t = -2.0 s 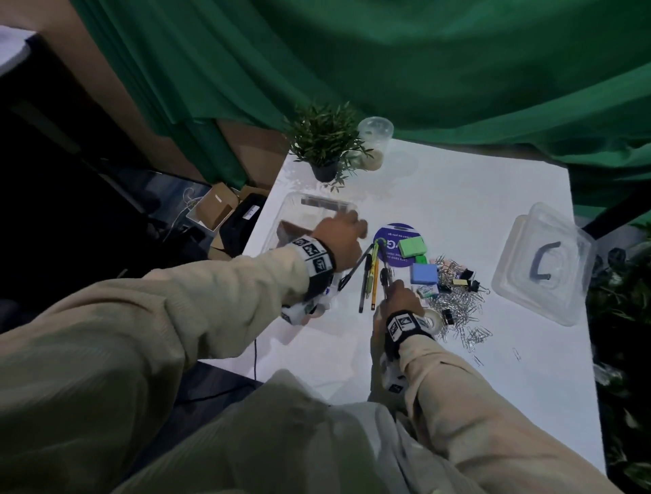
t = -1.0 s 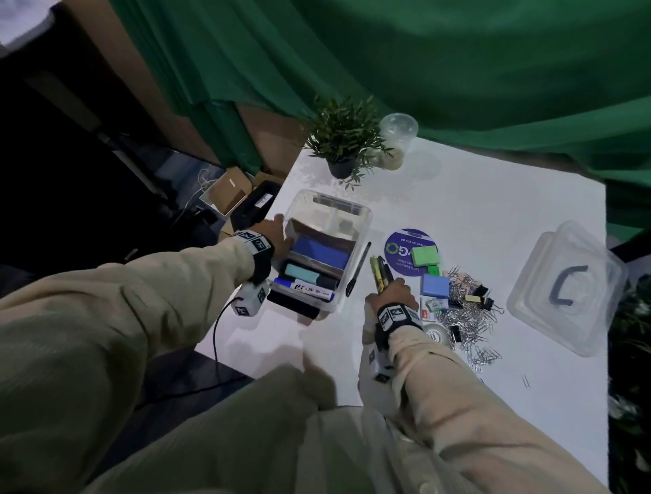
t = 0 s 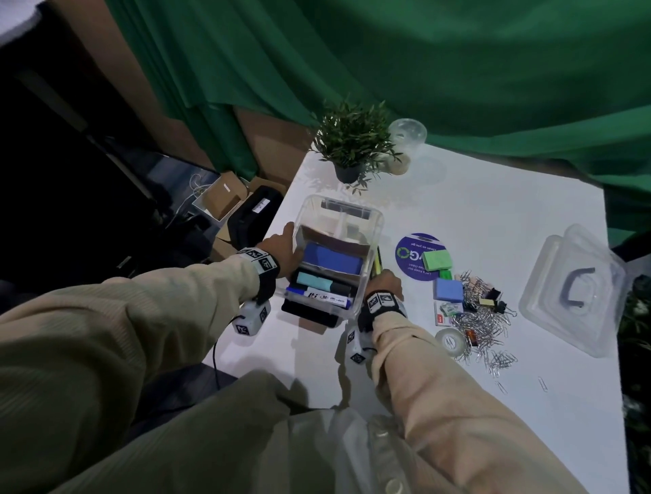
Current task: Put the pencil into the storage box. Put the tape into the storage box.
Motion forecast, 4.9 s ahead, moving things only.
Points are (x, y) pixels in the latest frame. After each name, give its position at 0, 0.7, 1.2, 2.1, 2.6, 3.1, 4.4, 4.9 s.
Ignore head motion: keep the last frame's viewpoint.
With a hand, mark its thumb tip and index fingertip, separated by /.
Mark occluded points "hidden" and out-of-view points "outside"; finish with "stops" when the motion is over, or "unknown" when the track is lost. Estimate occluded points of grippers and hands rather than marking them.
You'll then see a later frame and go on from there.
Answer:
bunch of pens and pencils: (376, 264) (397, 290) (422, 259) (324, 290) (353, 307) stops
black pen: hidden (390, 291) (418, 257) hidden hidden hidden hidden hidden
clear plastic storage box: (333, 261) (332, 260) (332, 260) (345, 264) (362, 267) (372, 269) (346, 269) (351, 272)
left hand: (302, 248)/(290, 222) (303, 246)/(290, 223) (297, 247)/(288, 221) (322, 252)/(306, 226) (337, 248)/(325, 236) (345, 257)/(336, 239) (316, 254)/(311, 226) (320, 257)/(319, 227)
right hand: (371, 279)/(378, 282) (384, 307)/(404, 307) (403, 270)/(401, 279) (343, 296)/(334, 275) (462, 323)/(463, 320) (454, 354)/(460, 346) (393, 302)/(401, 298) (429, 250)/(424, 241)

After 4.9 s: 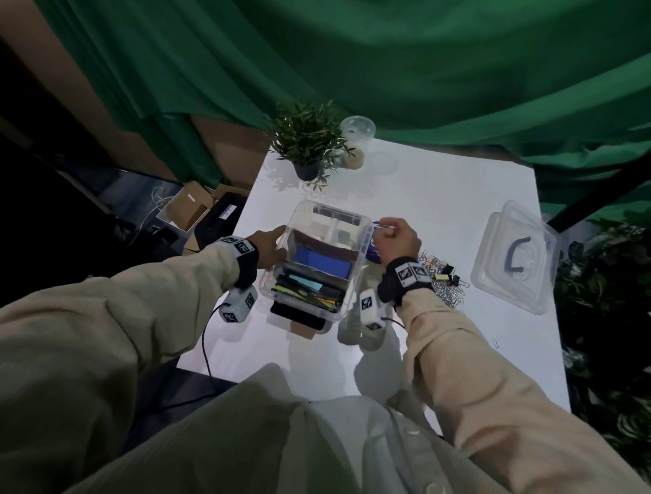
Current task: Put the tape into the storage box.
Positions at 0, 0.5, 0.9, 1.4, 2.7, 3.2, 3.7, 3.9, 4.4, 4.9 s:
blue sticky note pad: (409, 270) (409, 270) (409, 270) (409, 270) (409, 270) (409, 270) (409, 273) (414, 260) (388, 203) (316, 233)
roll of tape: (417, 314) (417, 314) (417, 314) (417, 314) (433, 300) hidden hidden hidden hidden hidden
small red and white staple box: (404, 292) (404, 292) (404, 292) (404, 292) (395, 306) (392, 303) (392, 303) (392, 303) (392, 303) hidden
left hand: (285, 250)/(281, 222) (301, 239)/(294, 207) (419, 281)/(421, 271) (406, 289)/(413, 277) (411, 279)/(402, 279) (404, 267)/(404, 248) (399, 272)/(396, 265) (413, 273)/(399, 255) (388, 203)/(363, 210) (306, 222)/(300, 235)
right hand: (383, 233)/(379, 225) (404, 247)/(400, 240) (467, 315)/(462, 310) (453, 317)/(447, 307) (450, 286)/(441, 288) (429, 290)/(436, 285) (421, 288)/(422, 280) (421, 289)/(417, 280) (418, 288)/(416, 283) (403, 233)/(400, 236)

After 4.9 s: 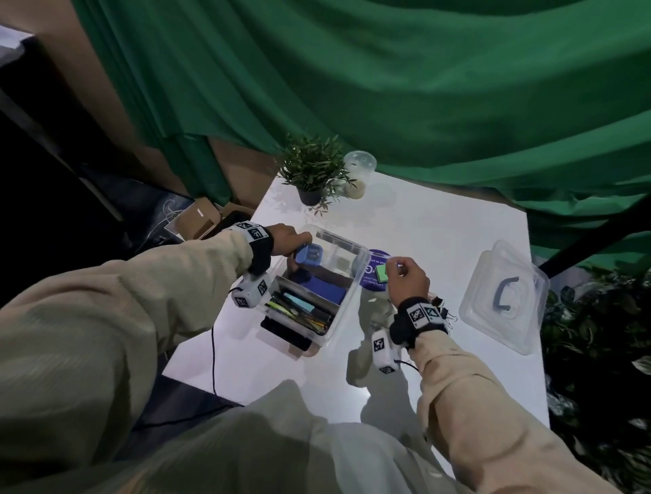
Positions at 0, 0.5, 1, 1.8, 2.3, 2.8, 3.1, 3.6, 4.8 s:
blue sticky note pad: (310, 255) (296, 271) (306, 278) stops
roll of tape: hidden (351, 285) (354, 286) (369, 287) (351, 291) (348, 279) (338, 268) (347, 268) (332, 292)
left hand: (302, 243)/(295, 254) (305, 258)/(276, 266) (301, 273)/(282, 267) (304, 273)/(289, 265) (296, 270)/(294, 265) (320, 224)/(314, 230) (308, 239)/(321, 227) (311, 236)/(321, 239) (327, 284)/(332, 285)
right hand: (392, 261)/(389, 264) (341, 255)/(342, 256) (345, 257)/(346, 259) (372, 260)/(371, 261) (339, 264)/(347, 264) (340, 248)/(344, 256) (328, 241)/(332, 244) (353, 249)/(341, 248) (422, 289)/(424, 281)

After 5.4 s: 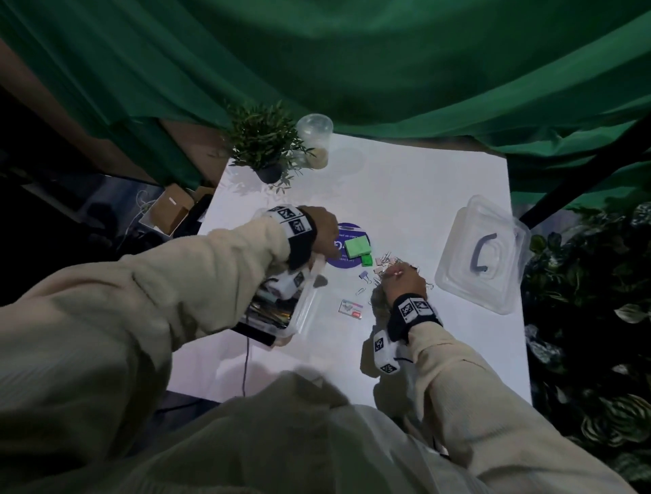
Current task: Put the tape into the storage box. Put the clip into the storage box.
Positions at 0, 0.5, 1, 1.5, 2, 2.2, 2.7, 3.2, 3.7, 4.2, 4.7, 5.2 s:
light green sticky note pad: (357, 247) (368, 235) (379, 223) (269, 222) (251, 247) (250, 247) (265, 251) (267, 270) (271, 273) (267, 268) (263, 264) (258, 259)
small red and white staple box: (351, 309) (351, 309) (350, 308) (351, 255) (303, 230) (271, 232) hidden hidden hidden hidden (278, 244) (278, 244)
left hand: (336, 255)/(321, 243) (365, 249)/(374, 238) (380, 242)/(379, 219) (278, 236)/(267, 212) (245, 261)/(247, 243) (246, 258)/(248, 242) (260, 252)/(266, 238) (253, 273)/(262, 255) (262, 268)/(280, 261) (358, 272)/(357, 267) (383, 274)/(390, 265) (388, 279)/(385, 279)
right hand: (393, 277)/(386, 275) (361, 303)/(363, 295) (361, 324)/(356, 302) (343, 265)/(356, 258) (299, 234)/(308, 222) (269, 228)/(280, 217) (318, 242)/(313, 235) (330, 258)/(326, 257) (366, 280)/(361, 287) (428, 332)/(430, 324) (449, 337)/(455, 332) (415, 287)/(410, 273)

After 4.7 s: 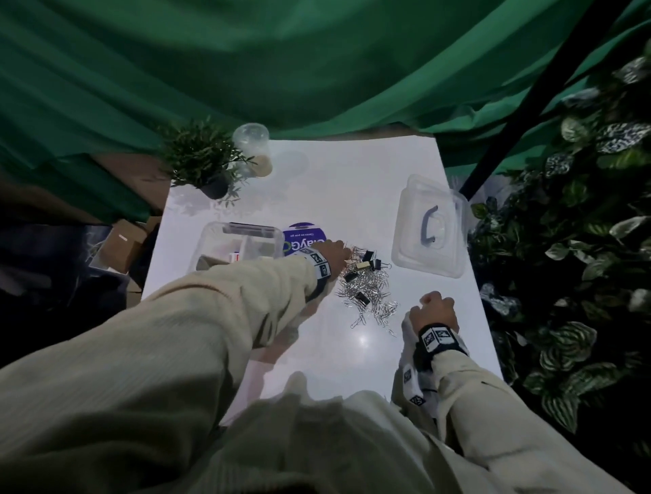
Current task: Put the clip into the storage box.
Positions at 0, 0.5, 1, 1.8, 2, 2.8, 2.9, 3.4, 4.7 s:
handful of binder clips: (363, 266) (364, 264) (364, 258) (358, 266) (355, 268) (385, 275) (390, 272) (387, 271) (369, 266)
left hand: (341, 263)/(347, 254) (348, 267)/(345, 268) (335, 274)/(337, 272) (338, 265)/(345, 267) (340, 271)/(341, 272) (331, 258)/(325, 260) (328, 255)/(330, 247) (330, 259)/(326, 249) (332, 276)/(331, 265)
right hand: (413, 309)/(418, 303) (373, 269)/(367, 257) (359, 259)/(364, 257) (359, 254)/(363, 270) (352, 261)/(353, 267) (376, 268)/(375, 269) (382, 266)/(380, 268) (387, 268)/(378, 263) (369, 270)/(370, 266)

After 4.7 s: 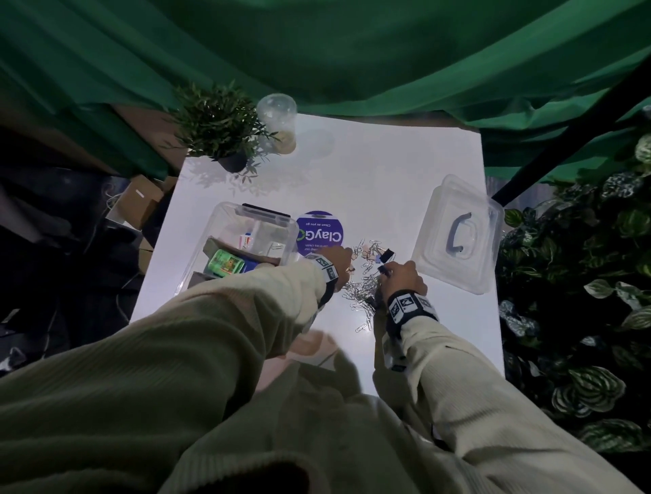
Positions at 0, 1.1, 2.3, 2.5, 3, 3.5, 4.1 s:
small bright green sharpener: hidden hidden hidden hidden (344, 255) (295, 258) (237, 261)
handful of binder clips: (384, 270) (376, 281) (389, 291) (378, 290) (359, 290) (339, 288) (319, 271)
left hand: (343, 275)/(344, 263) (339, 272)/(350, 268) (345, 259)/(344, 262) (357, 266)/(356, 268) (355, 258)/(358, 257) (238, 220)/(242, 234) (231, 274)/(241, 255)
right hand: (384, 274)/(385, 270) (375, 286)/(377, 282) (390, 275)/(385, 273) (375, 272)/(372, 275) (364, 266)/(352, 274) (326, 268)/(325, 271) (303, 258)/(302, 258)

